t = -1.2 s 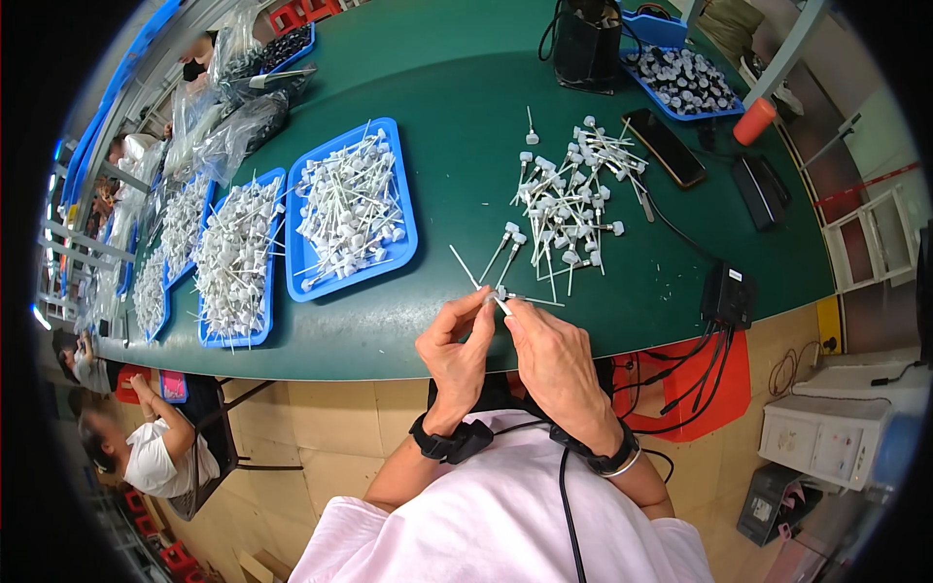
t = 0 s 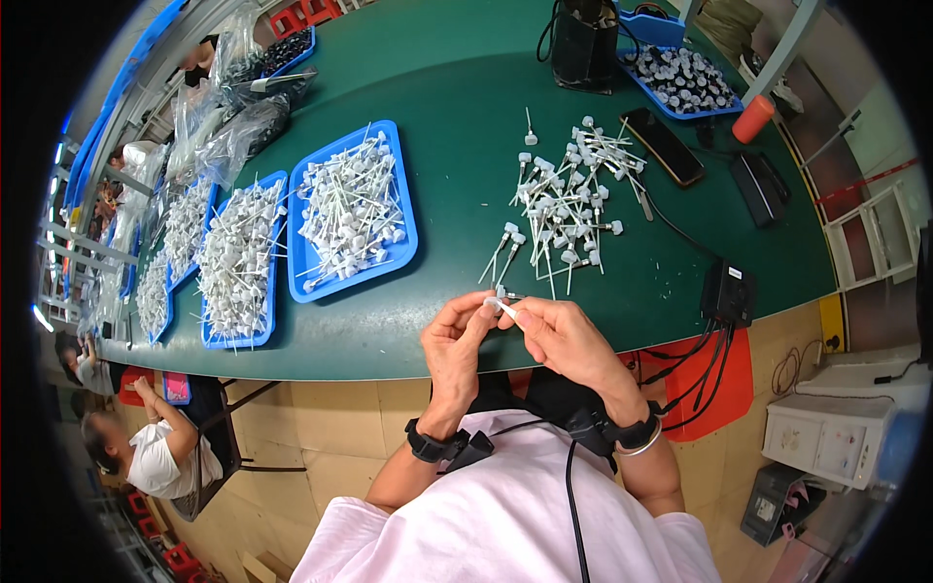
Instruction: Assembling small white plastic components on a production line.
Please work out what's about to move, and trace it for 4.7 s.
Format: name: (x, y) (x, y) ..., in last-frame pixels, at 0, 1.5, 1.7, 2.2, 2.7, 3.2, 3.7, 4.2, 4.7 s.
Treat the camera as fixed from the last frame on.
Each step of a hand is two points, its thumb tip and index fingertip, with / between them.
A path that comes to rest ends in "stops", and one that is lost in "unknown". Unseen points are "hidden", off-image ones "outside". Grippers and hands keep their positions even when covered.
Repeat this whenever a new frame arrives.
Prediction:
white plastic pump with dip tube: (491, 305) (490, 302) (489, 305) (489, 296) (417, 273) hidden hidden hidden hidden
small white-tipped trimming tool: (509, 310) (523, 317) (523, 318) (526, 315) (535, 309) (523, 295) (518, 307) stops
left hand: (487, 306)/(490, 293) (490, 304)/(494, 288) (489, 303)/(492, 290) (487, 298)/(492, 282) (411, 274)/(411, 256) (443, 287)/(448, 277) (487, 304)/(502, 297) (492, 307)/(499, 291) (491, 309)/(497, 291)
right hand: (517, 312)/(506, 327) (532, 323)/(522, 326) (532, 324)/(524, 325) (535, 323)/(529, 316) (542, 321)/(543, 310) (523, 300)/(529, 291) (510, 316)/(516, 296) (524, 320)/(516, 297) (529, 326)/(523, 302)

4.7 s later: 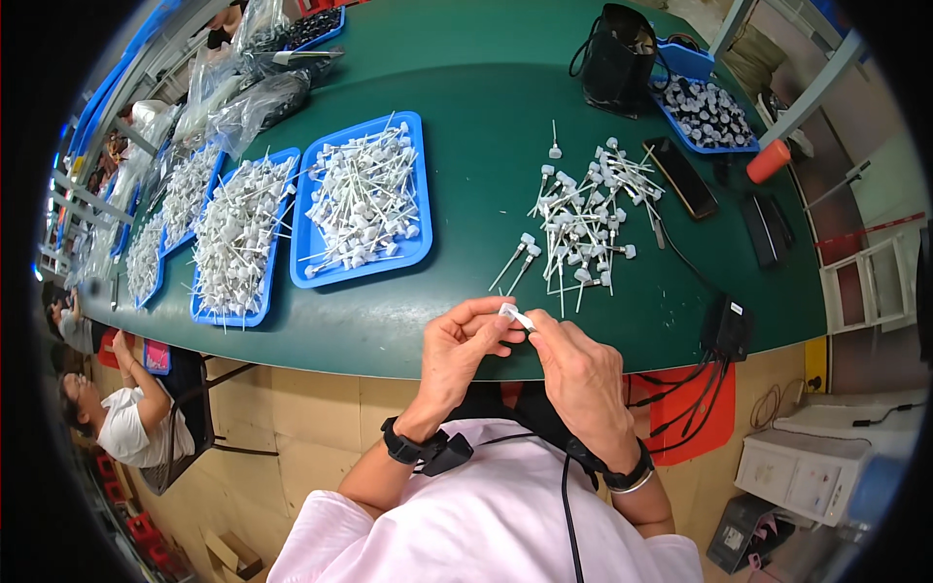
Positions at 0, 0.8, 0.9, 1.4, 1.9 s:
right hand: (539, 340)/(537, 316) (539, 342)/(534, 317) (538, 342)/(534, 319) (533, 333)/(531, 335) (529, 330)/(521, 345)

